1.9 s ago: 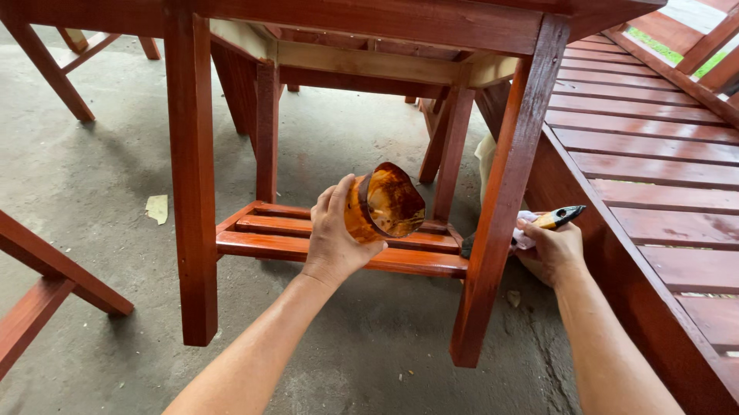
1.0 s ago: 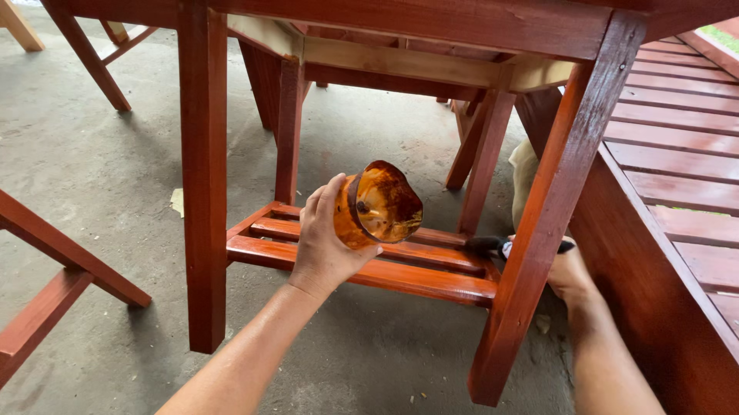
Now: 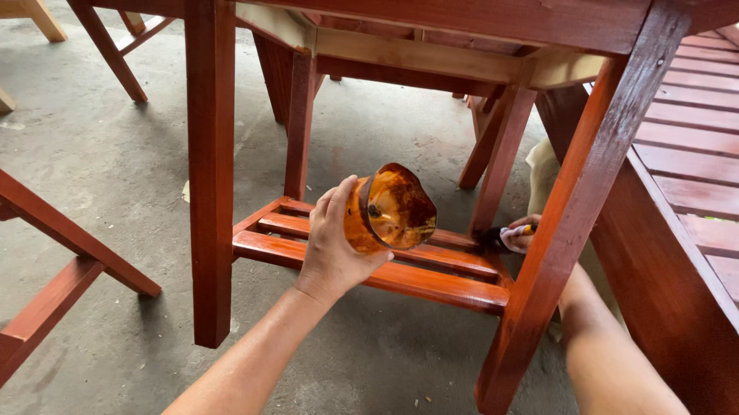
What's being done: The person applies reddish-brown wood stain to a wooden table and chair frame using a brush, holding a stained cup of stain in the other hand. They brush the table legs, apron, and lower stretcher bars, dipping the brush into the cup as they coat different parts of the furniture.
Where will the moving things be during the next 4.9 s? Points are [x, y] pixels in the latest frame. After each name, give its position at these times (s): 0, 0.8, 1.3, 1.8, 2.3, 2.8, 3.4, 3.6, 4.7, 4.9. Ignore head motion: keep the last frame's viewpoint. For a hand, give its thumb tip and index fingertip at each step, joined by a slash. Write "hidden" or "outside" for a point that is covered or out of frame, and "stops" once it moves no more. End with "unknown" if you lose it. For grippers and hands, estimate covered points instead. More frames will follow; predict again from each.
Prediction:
stained plastic cup: [390, 209] [403, 207] [400, 208] [409, 211] [405, 205] [396, 211] [377, 204] [377, 203] [372, 180] [368, 181]
black and yellow paintbrush with white rag: [516, 236] [595, 225] [564, 228] [547, 234] [621, 248] [530, 228] [498, 245] [498, 246] [480, 335] [476, 324]
left hand: [394, 257]/[353, 179] [403, 258]/[362, 174] [400, 260]/[358, 175] [409, 262]/[367, 176] [406, 257]/[362, 169] [395, 261]/[353, 173] [380, 256]/[331, 167] [381, 257]/[331, 167] [380, 237]/[318, 148] [376, 238]/[314, 150]
right hand: [507, 226]/[504, 219] [581, 216]/[570, 202] [555, 221]/[551, 211] [540, 215]/[542, 210] [612, 253]/[619, 239] [521, 240]/[519, 222] [493, 254]/[484, 241] [497, 253]/[485, 240] [504, 373]/[477, 350] [506, 369]/[485, 338]

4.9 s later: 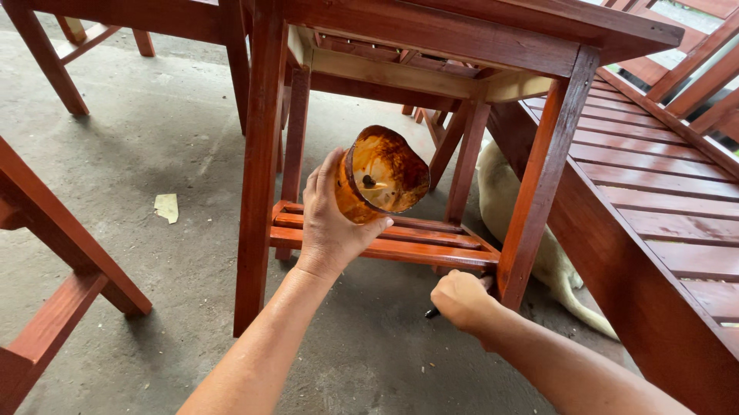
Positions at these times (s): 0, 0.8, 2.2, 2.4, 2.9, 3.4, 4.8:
stained plastic cup: [382, 174] [374, 169] [352, 168] [356, 168] [343, 163] [307, 154] [339, 148]
black and yellow paintbrush with white rag: [457, 296] [483, 206] [453, 209] [479, 201] [426, 203] hidden [425, 210]
left hand: [389, 222]/[338, 149] [384, 216]/[330, 143] [360, 220]/[303, 141] [364, 216]/[310, 140] [353, 215]/[294, 137] [322, 206]/[247, 125] [351, 202]/[281, 122]
right hand: [486, 328]/[466, 307] [474, 209]/[481, 200] [449, 202]/[456, 199] [478, 194]/[478, 196] [416, 197]/[424, 197] [305, 172]/[318, 172] [419, 203]/[421, 203]

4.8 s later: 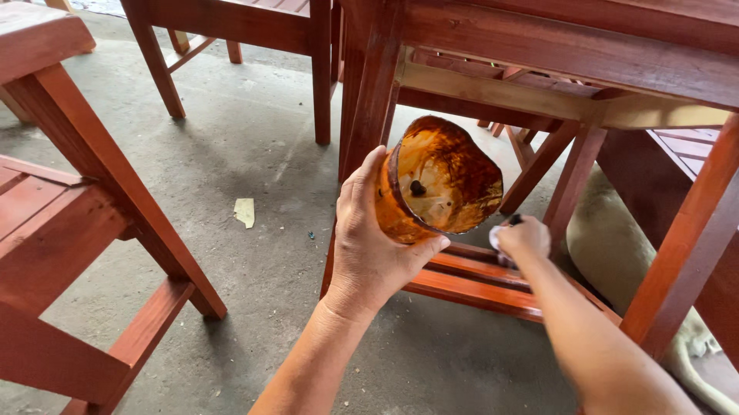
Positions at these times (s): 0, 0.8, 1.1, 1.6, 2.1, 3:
stained plastic cup: [439, 180] [425, 177] [451, 204] [461, 213] [437, 218] [461, 252]
black and yellow paintbrush with white rag: [503, 237] [502, 229] [502, 226] [525, 240] [503, 190] [472, 249]
left hand: [444, 240]/[379, 149] [433, 234]/[367, 149] [452, 258]/[402, 172] [462, 260]/[420, 184] [438, 256]/[406, 196] [456, 280]/[430, 228]
right hand: [497, 229]/[498, 229] [374, 196]/[383, 193] [476, 218]/[486, 221] [519, 234]/[522, 232] [497, 197]/[493, 185] [460, 259]/[452, 243]

